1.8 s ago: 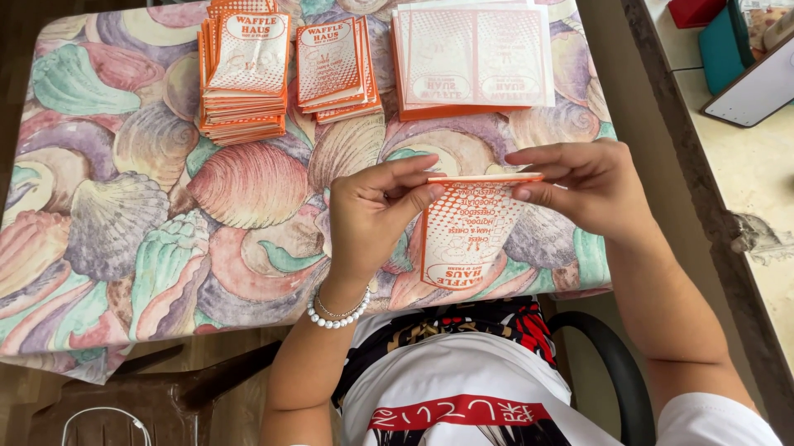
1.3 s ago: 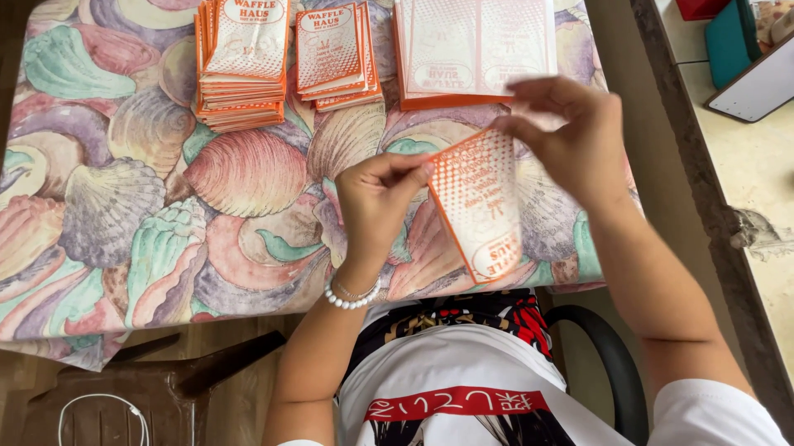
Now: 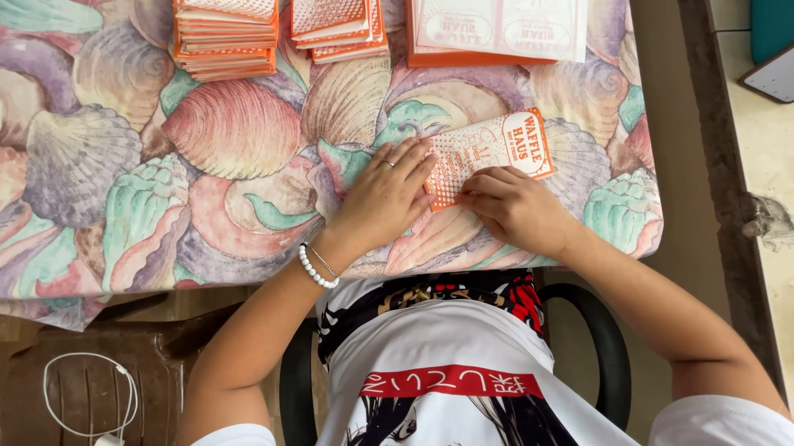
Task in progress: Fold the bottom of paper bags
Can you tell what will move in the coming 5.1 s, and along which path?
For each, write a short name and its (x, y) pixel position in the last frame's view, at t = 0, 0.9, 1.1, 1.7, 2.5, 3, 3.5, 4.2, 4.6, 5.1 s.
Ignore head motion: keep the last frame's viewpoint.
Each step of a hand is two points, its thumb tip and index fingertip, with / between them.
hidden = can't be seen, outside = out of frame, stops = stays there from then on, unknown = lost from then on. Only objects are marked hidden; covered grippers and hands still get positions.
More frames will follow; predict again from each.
folded orange and white Waffle Haus paper bag: (484, 159) (477, 162) (472, 161) (489, 156) (483, 155) (480, 158) (489, 157) (491, 146) (358, 13) (374, 10)
unfolded Waffle Haus paper bag sheet: (499, 21) (499, 21) (499, 21) (499, 21) (499, 21) (499, 21) (499, 21) (499, 21) (499, 21) (524, 3)
left hand: (436, 197)/(437, 158) (431, 210)/(433, 161) (430, 210)/(433, 162) (435, 209)/(434, 159) (440, 207)/(435, 155) (438, 208)/(438, 158) (443, 203)/(439, 157) (440, 167)/(430, 156) (347, 42)/outside (476, 82)/(479, 37)
right hand: (470, 203)/(462, 201) (451, 165)/(439, 143) (445, 158)/(440, 147) (527, 132)/(522, 114) (536, 187)/(535, 184) (488, 146)/(484, 126) (544, 121)/(547, 111) (574, 19)/outside (520, 76)/(508, 59) (553, 33)/(545, 35)

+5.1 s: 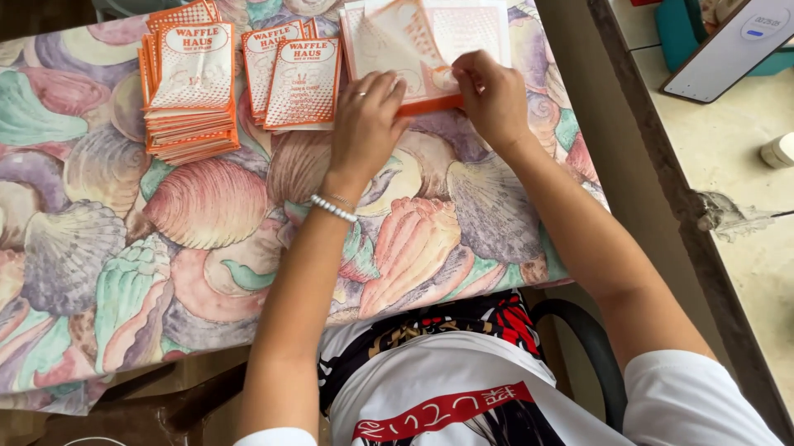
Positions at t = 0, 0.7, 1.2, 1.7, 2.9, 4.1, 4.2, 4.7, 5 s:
unfolded Waffle Haus paper bag sheet: (428, 52) (422, 54) (415, 56) (420, 60) (432, 168) (438, 192) (435, 187) (431, 187) (429, 192)
left hand: (411, 119)/(405, 82) (420, 97)/(408, 81) (424, 98)/(415, 100) (406, 88)/(414, 104) (372, 179)/(373, 158) (358, 200)/(355, 191) stops
right hand: (466, 69)/(459, 72) (449, 75)/(453, 77) (456, 73)/(461, 82) (447, 81)/(448, 83) (483, 167)/(503, 116) (479, 191)/(502, 170) (479, 190)/(503, 170) (480, 187)/(506, 170) (494, 196)/(563, 129)

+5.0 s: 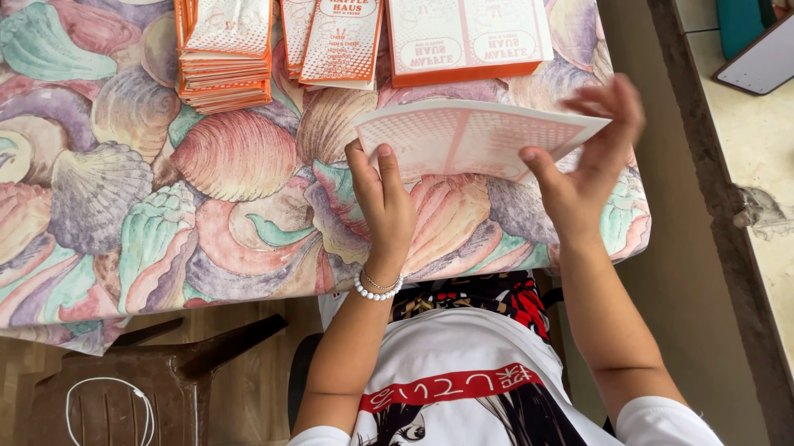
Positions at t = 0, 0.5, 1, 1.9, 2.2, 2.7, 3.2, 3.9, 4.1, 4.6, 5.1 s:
unfolded Waffle Haus paper bag sheet: (462, 139) (454, 141) (455, 142) (484, 171) (488, 192) (451, 146) (472, 211) (462, 208) (464, 205) (469, 203) (470, 205)
left hand: (382, 149)/(382, 139) (381, 150)/(380, 145) (384, 151)/(382, 147) (397, 145)/(401, 118) (395, 150)/(400, 140) (354, 138)/(355, 139) (387, 166)/(387, 161) (381, 165)/(390, 158) (386, 155)/(396, 151) (401, 156)/(400, 159) (400, 157)/(396, 170)
right hand: (528, 150)/(615, 79) (465, 104)/(458, 89) (476, 97)/(458, 91) (493, 121)/(484, 105) (511, 140)/(497, 119) (541, 117)/(553, 107) (511, 132)/(531, 62) (429, 152)/(425, 149) (437, 149)/(434, 142) (454, 142)/(462, 151) (454, 155)/(460, 161)

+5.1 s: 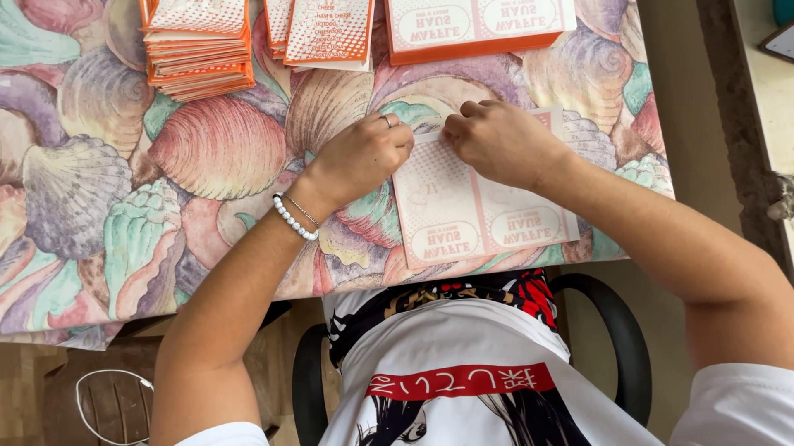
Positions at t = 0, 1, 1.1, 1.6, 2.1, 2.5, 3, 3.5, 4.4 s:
left hand: (402, 141)/(398, 155) (417, 160)/(437, 145) (417, 162)/(438, 132) (429, 171)/(441, 132) (428, 172)/(447, 133) (440, 162)/(456, 129) (447, 156)/(474, 123) (476, 148)/(503, 105) (480, 132)/(485, 112)
right hand: (461, 138)/(467, 143) (451, 140)/(455, 148) (454, 140)/(458, 147) (482, 135)/(491, 138) (483, 135)/(489, 137) (502, 133)/(487, 125) (506, 132)/(502, 130) (532, 118)/(536, 124) (655, 119)/(631, 70)

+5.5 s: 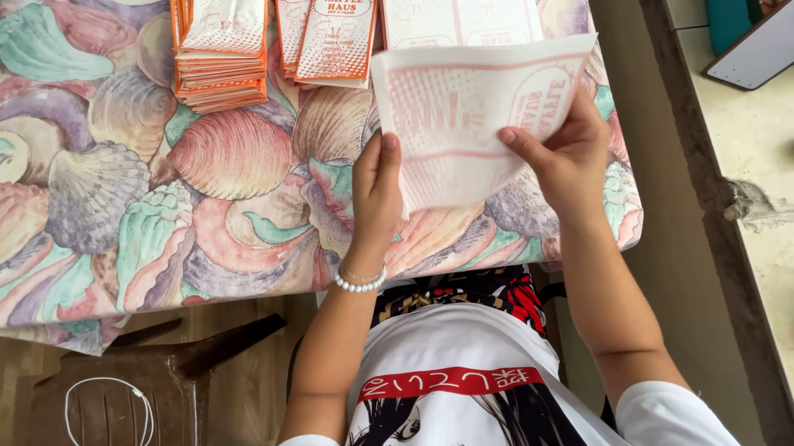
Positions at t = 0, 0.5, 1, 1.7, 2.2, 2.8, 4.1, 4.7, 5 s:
unfolded Waffle Haus paper bag sheet: (474, 130) (469, 156) (456, 146) (438, 216) (453, 195) (483, 178) (473, 206) (457, 201) (460, 197)
left hand: (390, 137)/(399, 168) (390, 183)/(401, 203) (380, 171)/(395, 185) (395, 208)/(405, 231) (394, 199)/(402, 218) (393, 192)/(402, 209) (411, 194)/(407, 224) (398, 196)/(363, 165) (384, 176)/(385, 146)
right hand: (505, 133)/(532, 90) (547, 122)/outside (480, 148)/(508, 104) (401, 147)/(380, 113) (396, 149)/(375, 110) (627, 159)/outside (410, 138)/(408, 123) (391, 134)/(394, 136) (390, 139)/(390, 137)

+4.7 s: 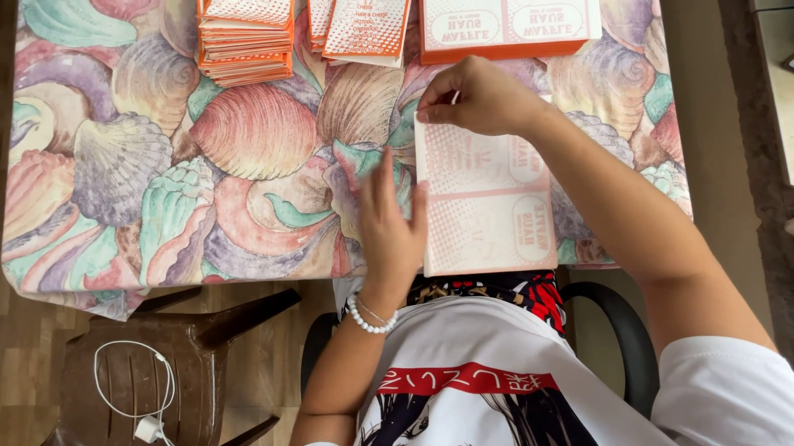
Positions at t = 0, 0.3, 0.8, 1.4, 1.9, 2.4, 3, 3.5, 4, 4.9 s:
left hand: (423, 185)/(388, 150) (409, 161)/(412, 128) (416, 160)/(416, 128) (412, 164)/(417, 128) (402, 157)/(413, 132) (401, 158)/(411, 146) (402, 158)/(405, 142) (402, 156)/(413, 140) (423, 159)/(433, 122) (434, 117)/(442, 111)
right hand: (420, 117)/(421, 118) (417, 120)/(416, 118) (428, 120)/(414, 118) (425, 124)/(413, 127) (429, 124)/(409, 131) (436, 134)/(444, 132) (447, 133)/(449, 129) (468, 130)/(475, 128) (455, 124)/(466, 124) (502, 97)/(490, 102)

